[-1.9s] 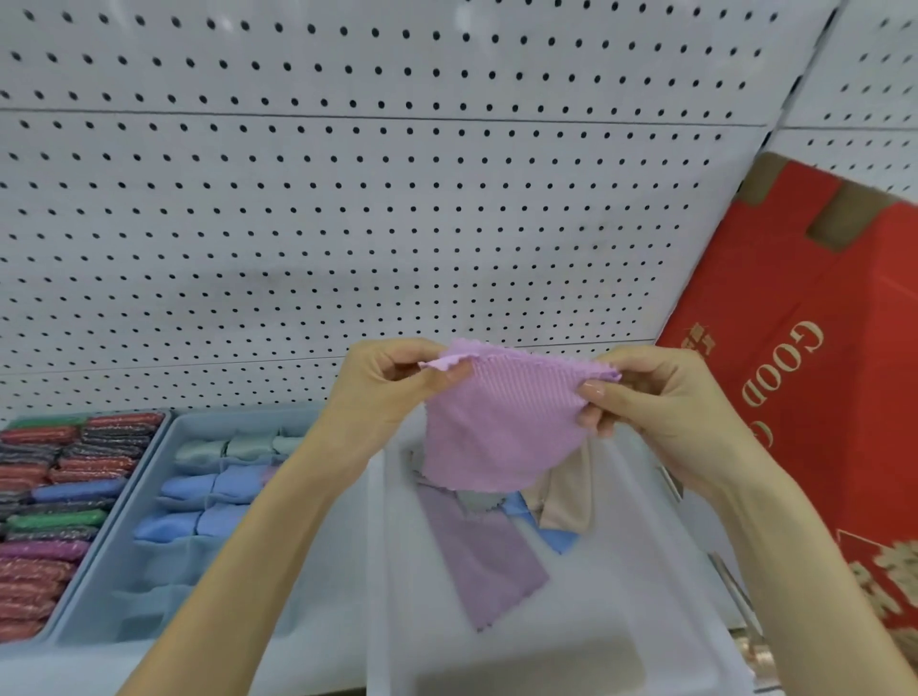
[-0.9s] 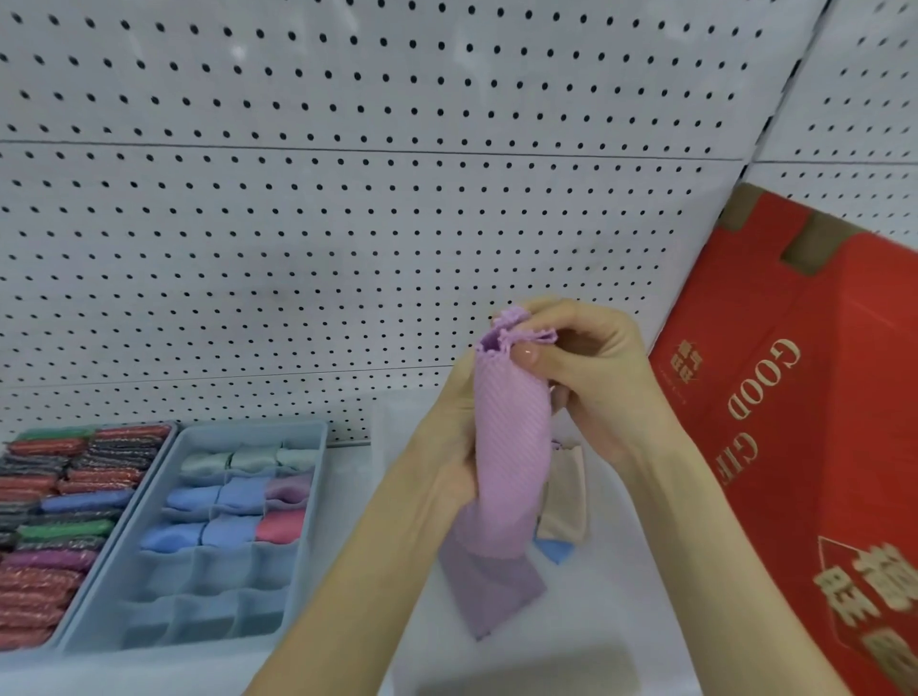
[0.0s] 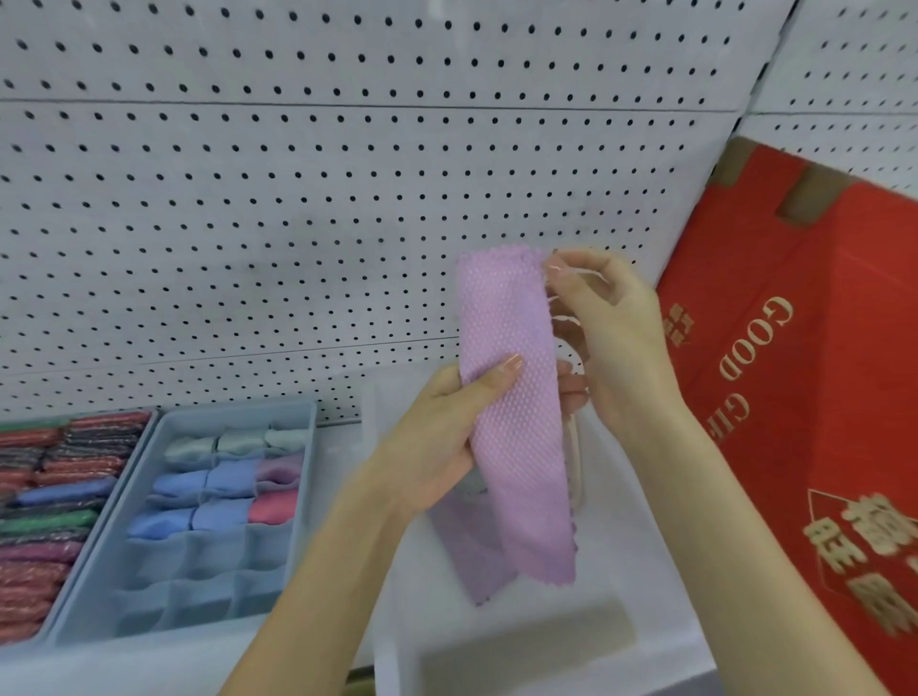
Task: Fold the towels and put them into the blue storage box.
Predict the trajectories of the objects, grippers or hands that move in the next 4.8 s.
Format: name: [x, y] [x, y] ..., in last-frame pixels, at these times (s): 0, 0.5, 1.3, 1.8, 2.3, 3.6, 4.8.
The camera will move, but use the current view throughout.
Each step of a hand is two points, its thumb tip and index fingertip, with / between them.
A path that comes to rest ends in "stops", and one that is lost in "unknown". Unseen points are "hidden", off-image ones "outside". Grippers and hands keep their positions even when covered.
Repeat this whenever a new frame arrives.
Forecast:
light pink-purple towel: [516, 409] [501, 440] [491, 465] [484, 457] [494, 434] [486, 475] [496, 474]
left hand: [522, 367]/[561, 372] [494, 350]/[530, 357] [475, 419]/[467, 406] [489, 416]/[477, 425] [509, 420]/[512, 411] [463, 436]/[486, 439] [487, 479]/[476, 441]
right hand: [548, 264]/[549, 264] [506, 400]/[501, 402] [503, 427]/[515, 400] [505, 412]/[505, 406] [531, 368]/[528, 366] [507, 482]/[499, 482] [503, 493]/[505, 443]

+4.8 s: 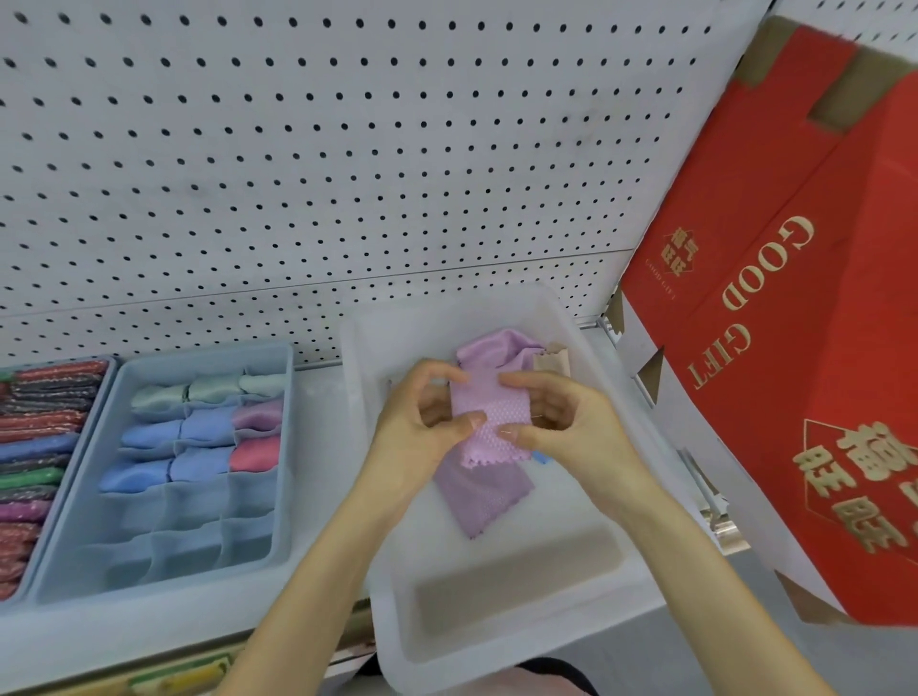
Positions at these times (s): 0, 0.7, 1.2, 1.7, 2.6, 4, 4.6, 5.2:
light pink-purple towel: [491, 416] [501, 404] [454, 429] [308, 492] [123, 503] [122, 522] stops
mauve purple towel: [482, 492] [482, 492] [482, 492] [482, 492] [482, 492] [482, 492] [462, 468] [497, 497]
left hand: [481, 421]/[469, 383] [476, 378]/[472, 385] [420, 392]/[452, 412] [292, 499]/[305, 475] outside/[20, 515] [312, 440]/[349, 443] [379, 432]/[408, 441] [492, 450]/[501, 415]
right hand: [498, 435]/[500, 383] [503, 377]/[512, 375] [479, 427]/[457, 411] [313, 499]/[301, 482] [131, 501]/[122, 482] [450, 452]/[444, 442] [478, 477]/[485, 474] [468, 447]/[506, 457]

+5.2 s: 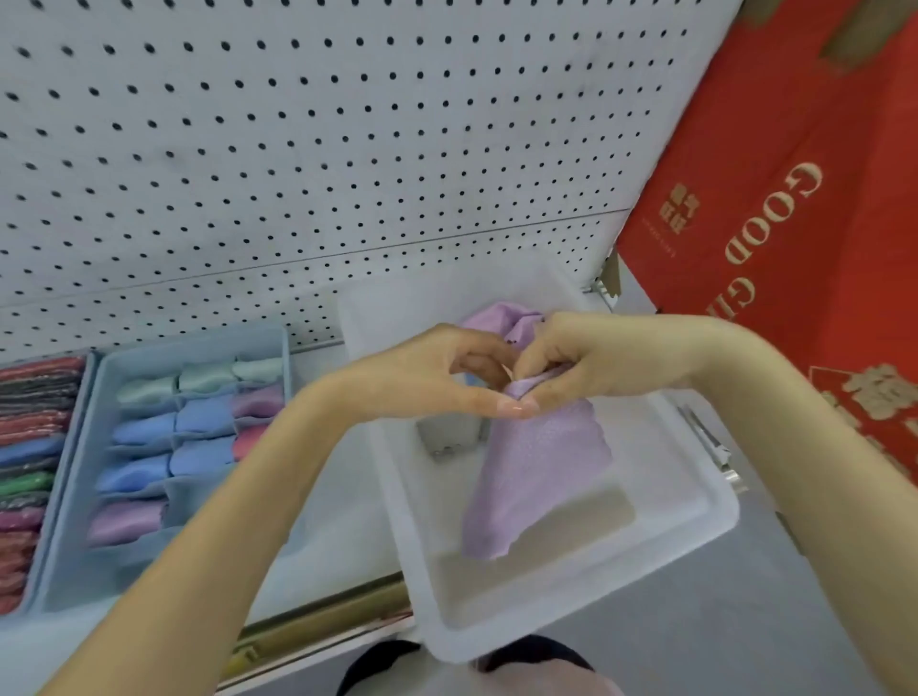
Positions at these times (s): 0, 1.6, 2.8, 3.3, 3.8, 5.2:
mauve purple towel: [534, 462] [566, 289] [677, 329] [639, 242] [576, 281] [548, 400]
left hand: [525, 416]/[528, 380] [549, 218]/[511, 209] [665, 122]/[669, 115] [905, 74]/[699, 187] [509, 169]/[598, 194] [522, 340]/[524, 347]
right hand: [501, 415]/[548, 421] [624, 214]/[612, 203] [714, 143]/[650, 162] [669, 114]/[650, 102] [608, 150]/[616, 141] [549, 333]/[539, 336]

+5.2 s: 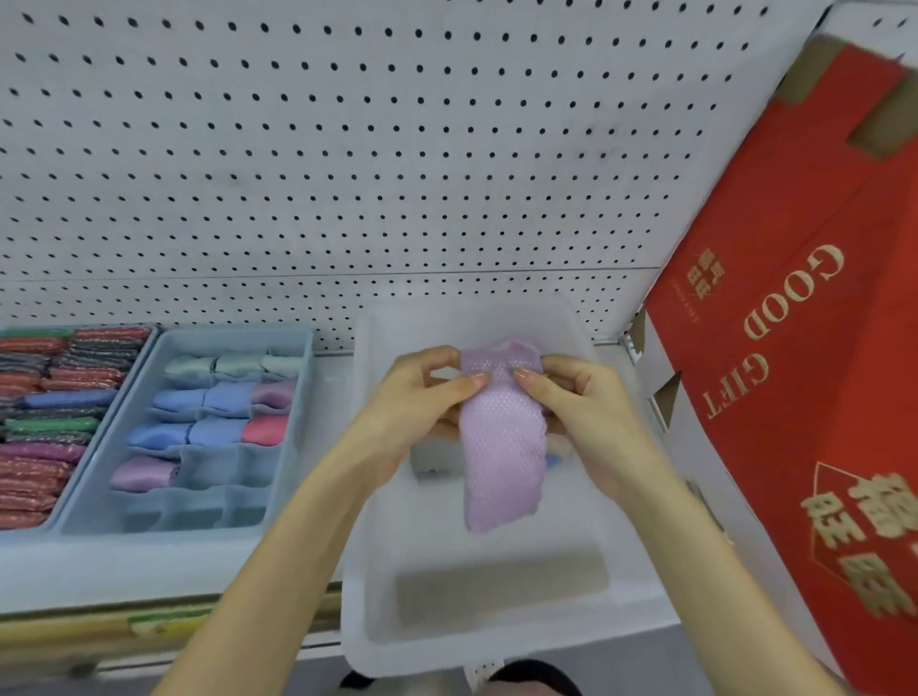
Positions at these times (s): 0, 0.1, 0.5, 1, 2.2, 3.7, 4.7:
mauve purple towel: [502, 438] [502, 431] [586, 359] [599, 371] [530, 485] [227, 442] [183, 440]
left hand: [485, 376]/[487, 382] [492, 373]/[498, 372] [500, 334]/[543, 352] [580, 354]/[550, 292] [516, 511]/[518, 461] [189, 439]/[210, 419] [41, 447]/[85, 441]
right hand: [514, 373]/[503, 375] [519, 376]/[510, 366] [619, 352]/[592, 352] [612, 311]/[625, 294] [536, 492]/[534, 458] [244, 435]/[211, 421] [196, 448]/[187, 433]

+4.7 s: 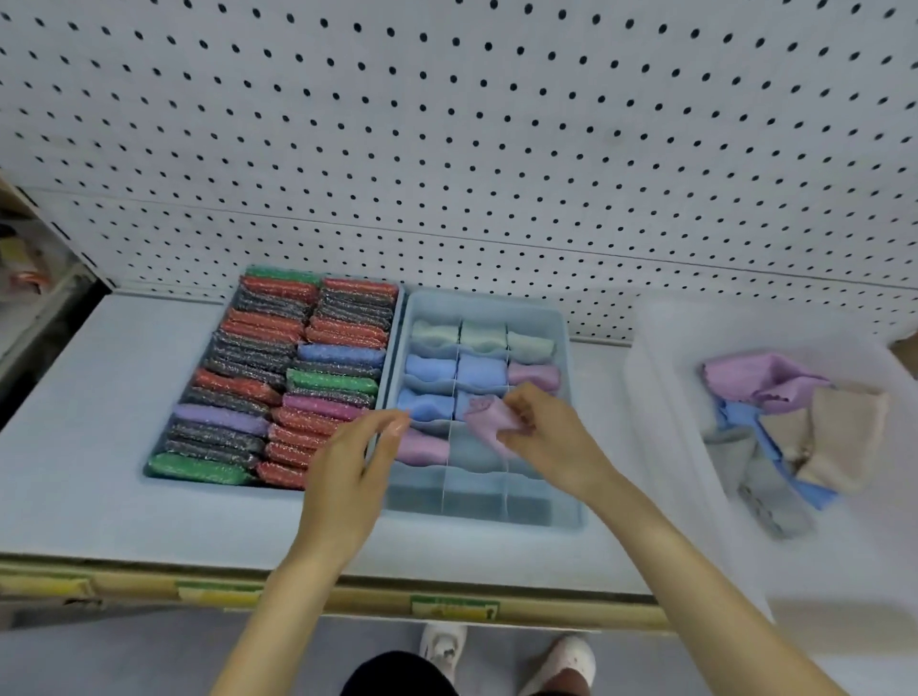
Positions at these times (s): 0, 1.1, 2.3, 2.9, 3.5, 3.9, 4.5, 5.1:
mauve purple towel: [493, 423] hidden [486, 458] stops
gray towel: [757, 481] [757, 481] [806, 454] outside outside outside outside outside
left hand: [404, 419]/[414, 414] [529, 416]/[543, 426] [813, 432]/[780, 417] outside outside outside outside outside
right hand: [504, 434]/[505, 418] [588, 417]/[574, 422] [815, 424]/[818, 432] outside outside outside outside outside

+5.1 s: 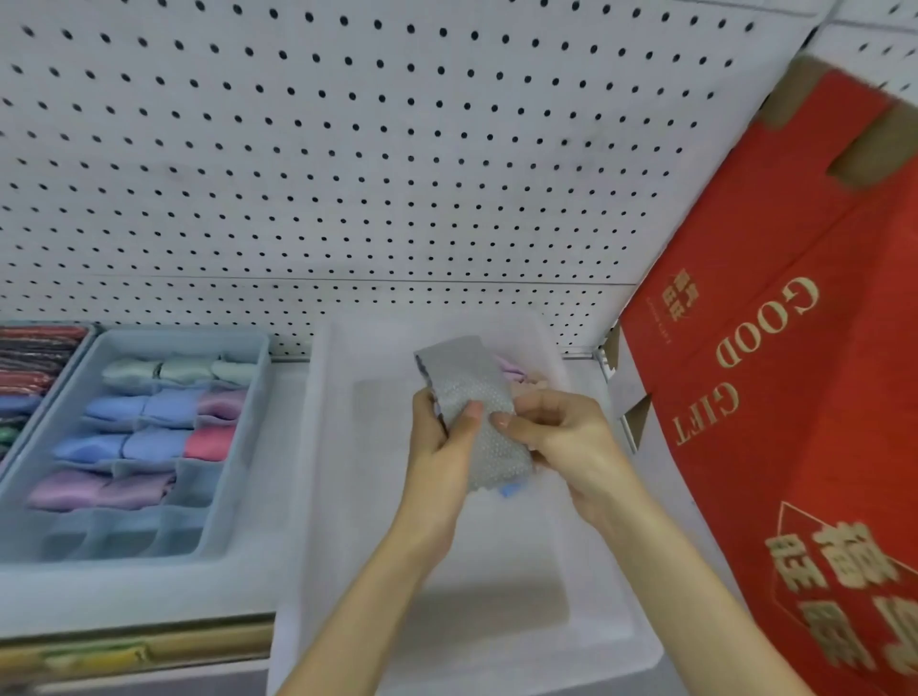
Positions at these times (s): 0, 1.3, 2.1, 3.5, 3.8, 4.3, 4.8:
gray towel: [476, 409] [442, 469] [474, 510] outside outside outside outside
left hand: [471, 403]/[466, 387] [435, 456]/[449, 433] [457, 493]/[473, 486] [64, 508]/[53, 502] outside/[43, 491] outside outside/[0, 548]
right hand: [492, 419]/[499, 420] [456, 443]/[456, 440] [475, 485]/[483, 472] [81, 522]/[95, 511] [51, 516]/[50, 506] [28, 550]/[12, 549] outside

